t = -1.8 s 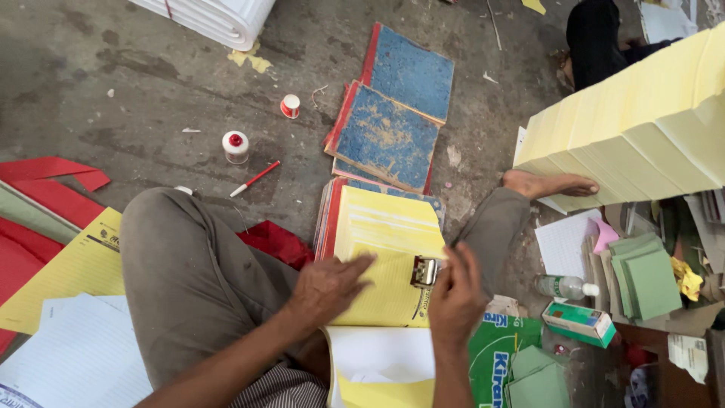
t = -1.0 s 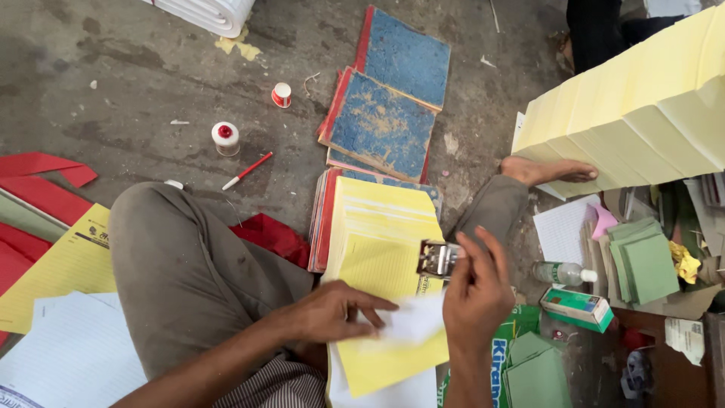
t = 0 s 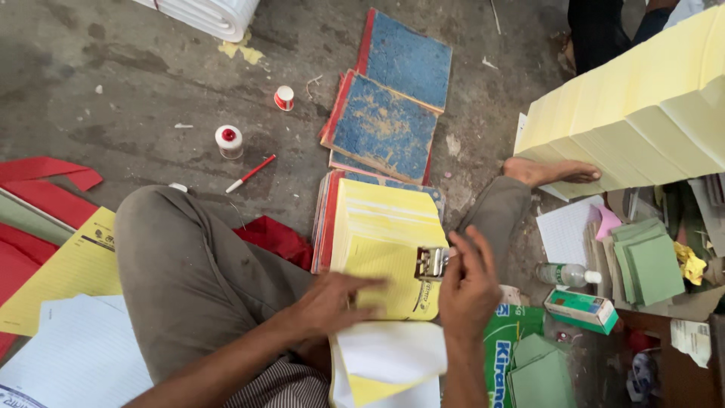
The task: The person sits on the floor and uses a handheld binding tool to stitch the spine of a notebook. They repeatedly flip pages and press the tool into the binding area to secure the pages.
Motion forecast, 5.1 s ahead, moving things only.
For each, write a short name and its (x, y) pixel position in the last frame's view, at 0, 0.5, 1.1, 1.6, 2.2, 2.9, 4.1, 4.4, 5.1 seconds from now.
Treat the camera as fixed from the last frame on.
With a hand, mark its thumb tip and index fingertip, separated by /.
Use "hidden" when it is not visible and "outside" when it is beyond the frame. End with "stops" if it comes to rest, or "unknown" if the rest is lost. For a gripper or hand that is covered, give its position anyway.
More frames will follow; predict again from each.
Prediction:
left hand: (370, 304)/(380, 275) (370, 287)/(376, 261) (361, 269)/(375, 251) (359, 266)/(368, 249) (369, 307)/(383, 287) (354, 270)/(369, 248) (373, 321)/(387, 300) (354, 264)/(368, 249) (369, 297)/(379, 271)

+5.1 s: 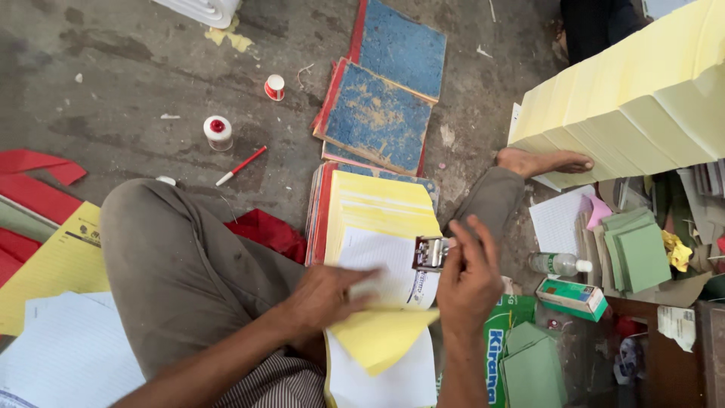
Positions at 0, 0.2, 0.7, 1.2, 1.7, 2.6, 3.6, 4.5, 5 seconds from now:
left hand: (365, 291)/(375, 266) (352, 257)/(365, 239) (355, 261)/(370, 244) (359, 261)/(371, 248) (361, 272)/(370, 263) (351, 265)/(367, 249) (351, 290)/(379, 280) (356, 275)/(376, 259) (355, 278)/(371, 262)

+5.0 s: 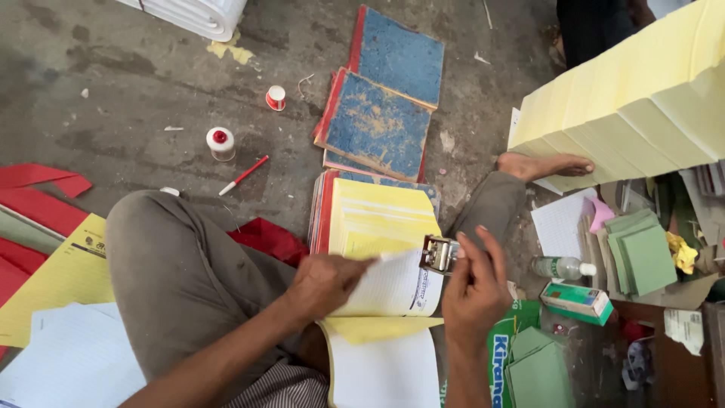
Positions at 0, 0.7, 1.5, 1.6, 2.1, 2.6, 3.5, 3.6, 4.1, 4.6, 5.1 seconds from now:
metal handheld stamping tool: (441, 255) (431, 266) (446, 259) (437, 271) stops
left hand: (362, 282)/(378, 266) (370, 278)/(379, 251) (368, 325)/(392, 300) (373, 302)/(385, 274) (375, 301)/(383, 275) (368, 279)/(378, 256) (370, 294)/(378, 268) (361, 268)/(374, 247) (360, 271)/(375, 249) (363, 264)/(378, 244) (352, 268)/(373, 247)
right hand: (468, 255)/(466, 240) (453, 255)/(453, 238) (475, 262)/(474, 248) (461, 264)/(460, 248) (459, 261)/(460, 243) (452, 258)/(453, 240) (457, 260)/(456, 244) (453, 259)/(450, 242) stops

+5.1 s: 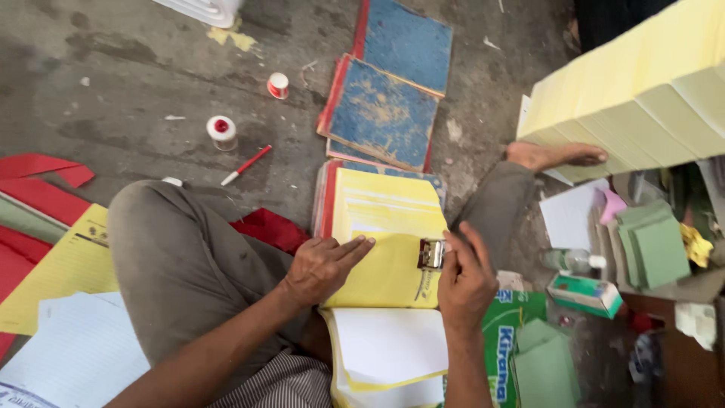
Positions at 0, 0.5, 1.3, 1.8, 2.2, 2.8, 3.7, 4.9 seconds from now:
left hand: (350, 256)/(370, 235) (356, 257)/(369, 240) (362, 266)/(376, 240) (361, 270)/(376, 246) (367, 271)/(377, 244) (356, 257)/(372, 233) (358, 263)/(374, 239) (369, 314)/(389, 289)
right hand: (450, 247)/(447, 231) (452, 250)/(449, 233) (454, 252)/(450, 236) (448, 258)/(445, 241) (451, 253)/(450, 236) (449, 249)/(445, 233) (448, 251)/(444, 235) (468, 251)/(466, 237)

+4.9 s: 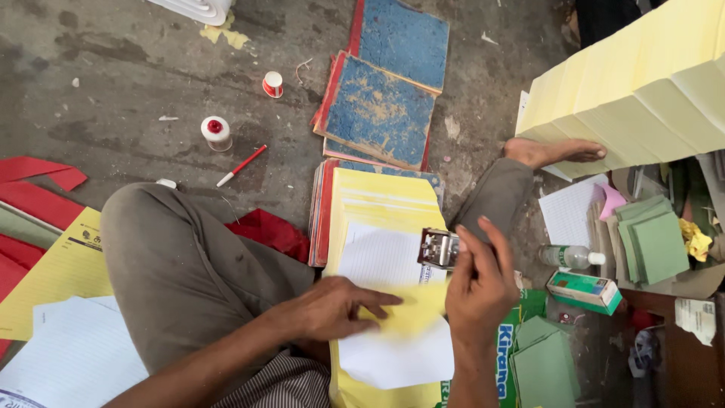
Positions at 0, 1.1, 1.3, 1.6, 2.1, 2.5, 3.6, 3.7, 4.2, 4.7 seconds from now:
metal handheld stamping tool: (439, 249) (426, 259) (438, 254) (427, 263) (428, 262) (430, 262) (431, 258) (442, 253) (448, 252) (446, 257)
left hand: (367, 315)/(387, 290) (359, 268)/(367, 242) (354, 267)/(371, 250) (364, 272)/(374, 246) (356, 259)/(369, 238) (366, 276)/(377, 250) (348, 257)/(369, 237) (359, 281)/(377, 264) (344, 255)/(362, 235) (362, 320)/(388, 285)
right hand: (466, 250)/(464, 237) (447, 252)/(443, 236) (465, 253)/(461, 235) (446, 249)/(441, 234) (447, 252)/(441, 237) (452, 254)/(449, 236) (450, 252)/(446, 234) (468, 252)/(466, 239) (478, 255)/(478, 241) (471, 248)/(471, 233)

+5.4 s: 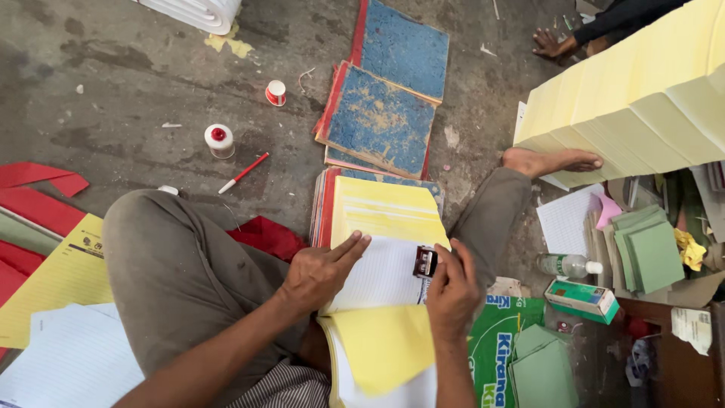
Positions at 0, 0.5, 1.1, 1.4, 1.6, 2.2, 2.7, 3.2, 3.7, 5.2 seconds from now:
metal handheld stamping tool: (427, 262) (424, 261) (440, 254) (425, 271) (440, 267) (445, 256) (440, 258) (433, 256) (433, 260) (427, 263)
left hand: (350, 257)/(369, 235) (349, 265)/(367, 239) (349, 259)/(368, 241) (354, 277)/(369, 249) (353, 288)/(377, 266) (340, 263)/(359, 244) (361, 288)/(371, 258) (369, 300)/(381, 261) (370, 314)/(386, 281) (363, 280)/(370, 248)
right hand: (445, 253)/(440, 238) (440, 251)/(436, 235) (464, 253)/(463, 238) (447, 261)/(443, 245) (466, 267)/(464, 252) (472, 256)/(473, 243) (462, 250)/(463, 235) (454, 253)/(453, 237) (455, 254)/(455, 237) (450, 256)/(448, 237)

